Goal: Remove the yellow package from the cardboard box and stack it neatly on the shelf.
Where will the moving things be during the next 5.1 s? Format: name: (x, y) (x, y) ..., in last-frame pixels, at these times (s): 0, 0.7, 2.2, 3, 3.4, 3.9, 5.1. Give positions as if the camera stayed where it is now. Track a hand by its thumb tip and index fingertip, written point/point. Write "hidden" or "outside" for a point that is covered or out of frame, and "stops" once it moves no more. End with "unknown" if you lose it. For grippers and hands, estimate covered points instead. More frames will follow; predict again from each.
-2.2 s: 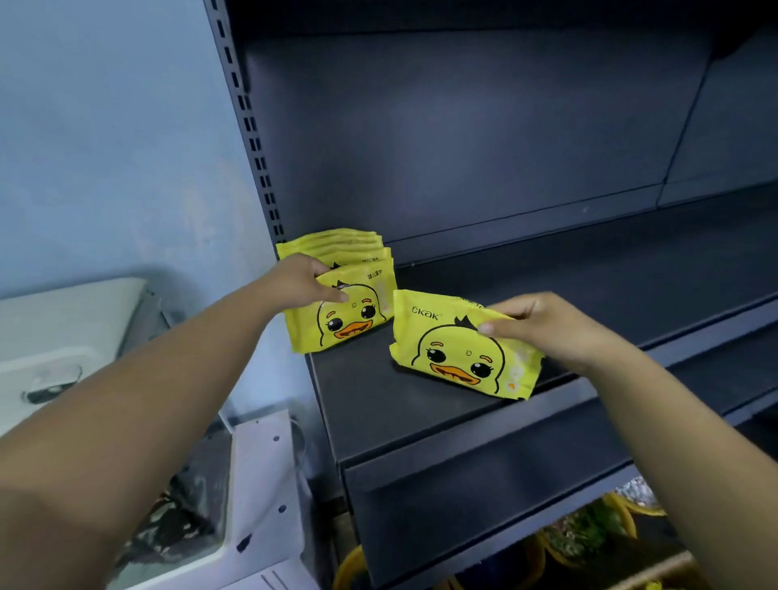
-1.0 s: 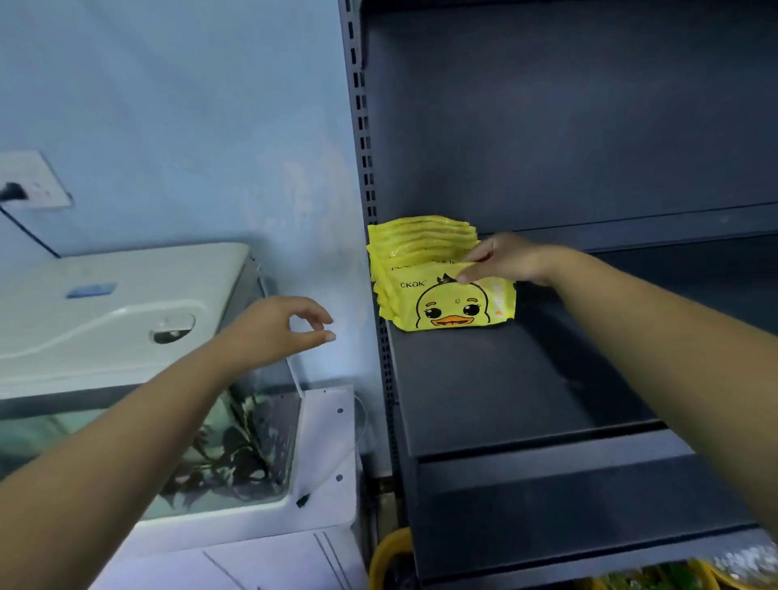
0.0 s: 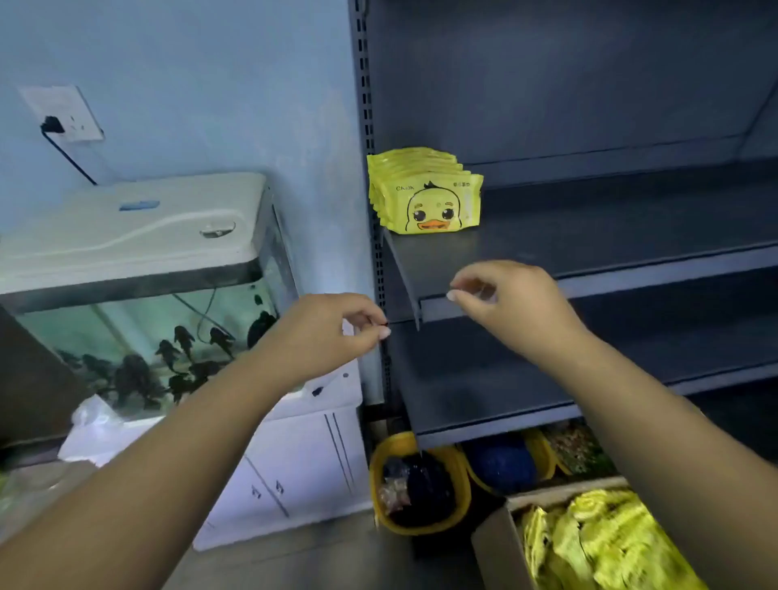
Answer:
yellow duck wipes pack: hidden (534, 548) (534, 548) (534, 548) (539, 555) (527, 561) (615, 582)
left hand: (389, 329)/(393, 329) (583, 552)/(591, 556) (568, 569)/outside outside (553, 555)/(543, 555) (551, 550)/(533, 553) (645, 584)/(635, 557)
right hand: (450, 287)/(449, 284) outside outside outside outside outside outside

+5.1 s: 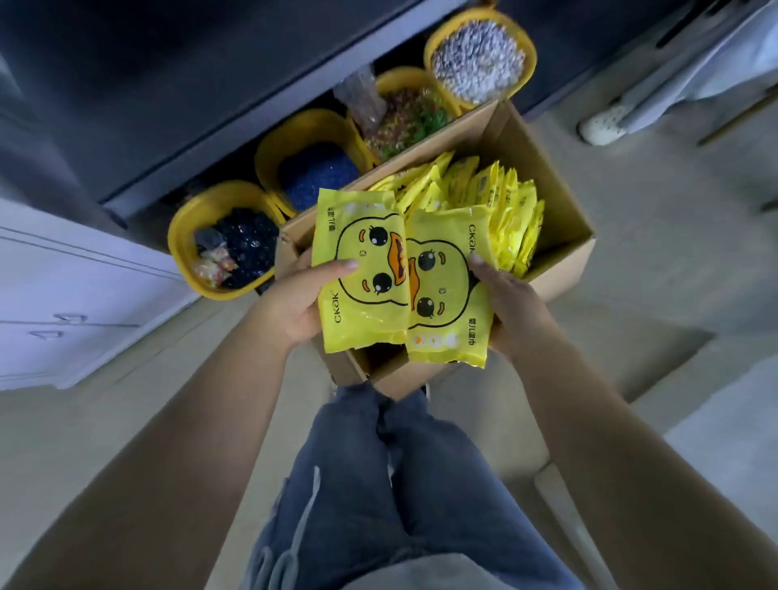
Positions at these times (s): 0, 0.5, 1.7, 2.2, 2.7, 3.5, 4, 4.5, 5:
yellow duck wipes pack: (447, 286) (420, 247) hidden hidden hidden outside hidden hidden hidden
yellow duck wipes pack: (362, 269) (186, 247) hidden hidden hidden hidden hidden hidden hidden
left hand: (361, 268)/(364, 240) (180, 229)/(189, 221) unknown
right hand: (462, 257)/(452, 264) (417, 210)/(420, 226) unknown

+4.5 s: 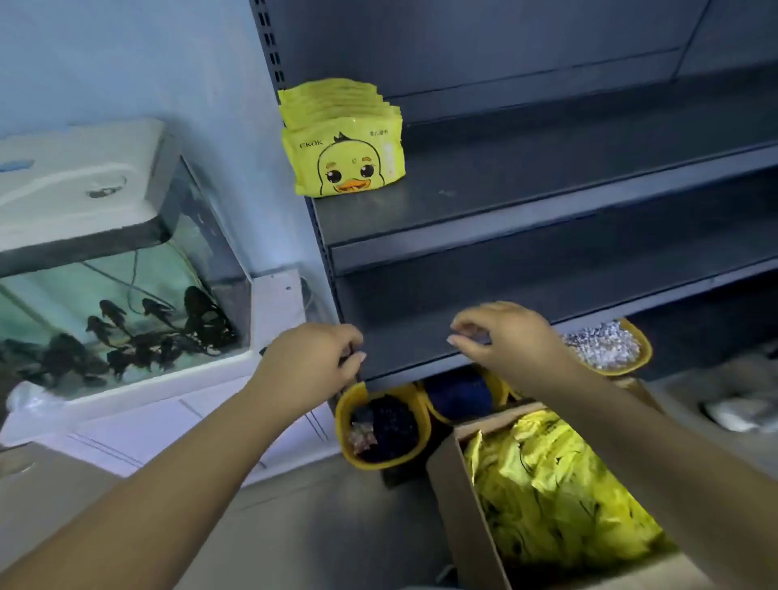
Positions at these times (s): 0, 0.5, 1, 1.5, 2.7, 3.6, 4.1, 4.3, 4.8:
yellow duck wipes pack: hidden hidden hidden hidden (603, 471) (722, 518) (689, 484) (666, 479) (656, 426)
yellow duck wipes pack: hidden hidden hidden hidden hidden (637, 460) (583, 462) (592, 473) (569, 441)
left hand: (367, 339)/(365, 329) (445, 505)/(441, 487) (516, 519)/(504, 505) (570, 561)/(559, 555) (583, 456)/(596, 457) (647, 457)/(631, 459) (573, 453)/(553, 442) (597, 464)/(569, 448) (566, 423)/(556, 432)
right hand: (447, 329)/(451, 321) (578, 523)/(588, 531) (650, 535)/(647, 537) (655, 519)/(653, 516) (652, 467)/(646, 459) (738, 518)/(747, 526) (706, 483)/(715, 492) (682, 479)/(687, 487) (677, 418)/(674, 423)

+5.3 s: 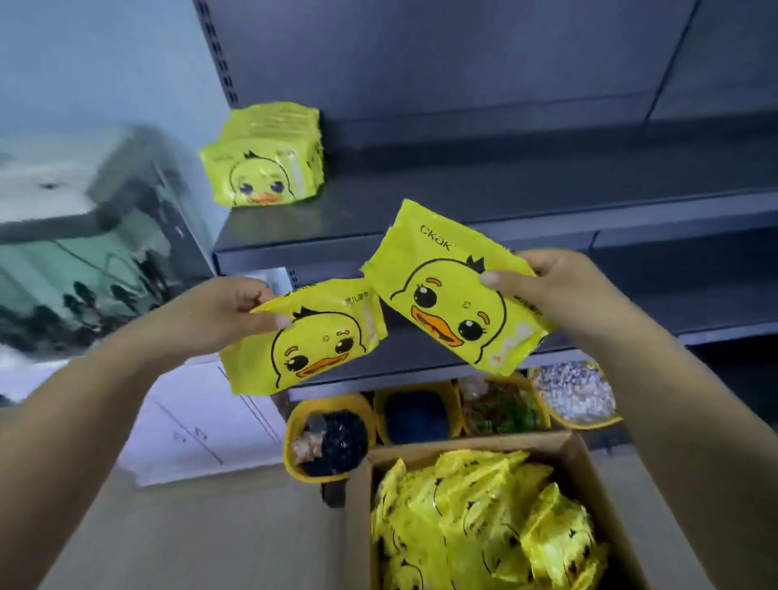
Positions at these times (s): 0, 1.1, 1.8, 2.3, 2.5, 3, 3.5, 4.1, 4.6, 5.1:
yellow duck wipes pack: (456, 290) (338, 199) (258, 195) (258, 181) stops
yellow duck wipes pack: (306, 336) (260, 183) (250, 161) (250, 161) hidden hidden hidden hidden hidden hidden
yellow duck wipes pack: hidden hidden hidden hidden hidden hidden (561, 528) (564, 531) (548, 530) (600, 585)
left hand: (297, 321)/(281, 324) (241, 160)/(234, 145) (206, 187)/(211, 181) (179, 206)/(183, 192) (245, 269)/(251, 253) (430, 480)/(421, 473) (486, 527)/(483, 528) (553, 536)/(531, 522) (531, 532)/(522, 523) (522, 508)/(516, 515)
right hand: (476, 275)/(482, 286) (327, 172)/(333, 179) (246, 165)/(259, 150) (298, 226)/(313, 207) (342, 295)/(347, 290) (529, 473)/(532, 479) (575, 554)/(573, 567) (585, 547)/(579, 547) unknown

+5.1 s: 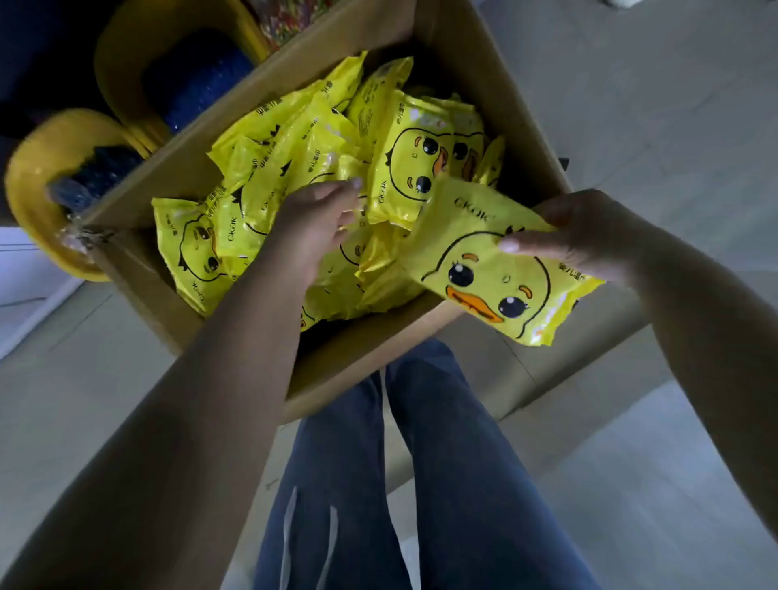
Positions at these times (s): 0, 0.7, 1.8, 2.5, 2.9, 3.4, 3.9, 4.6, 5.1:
yellow duck wipes pack: (411, 161) (370, 202) hidden hidden hidden hidden hidden hidden hidden
left hand: (362, 178)/(362, 188) (348, 227)/(343, 233) unknown
right hand: (486, 228)/(500, 242) (502, 217)/(535, 250) unknown

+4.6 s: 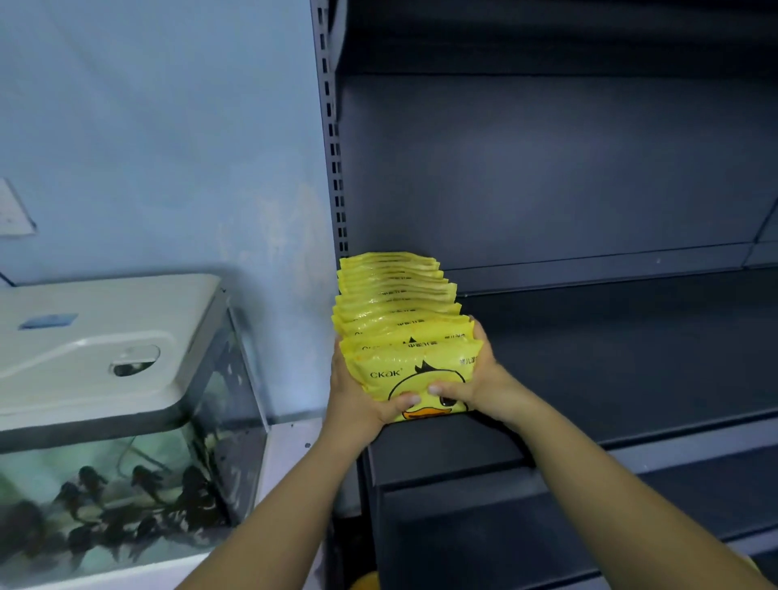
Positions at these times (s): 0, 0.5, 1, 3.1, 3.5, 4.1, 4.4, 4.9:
yellow duck wipes pack: (416, 380) (432, 397) (432, 397) hidden hidden hidden hidden hidden
yellow duck wipes pack: (407, 341) (422, 352) (422, 352) hidden hidden hidden hidden hidden
left hand: (431, 389)/(356, 337) (439, 444)/(331, 362) (400, 503)/(381, 455) outside outside outside outside outside
right hand: (415, 392)/(458, 317) (453, 437)/(524, 343) (512, 486)/(508, 463) outside unknown

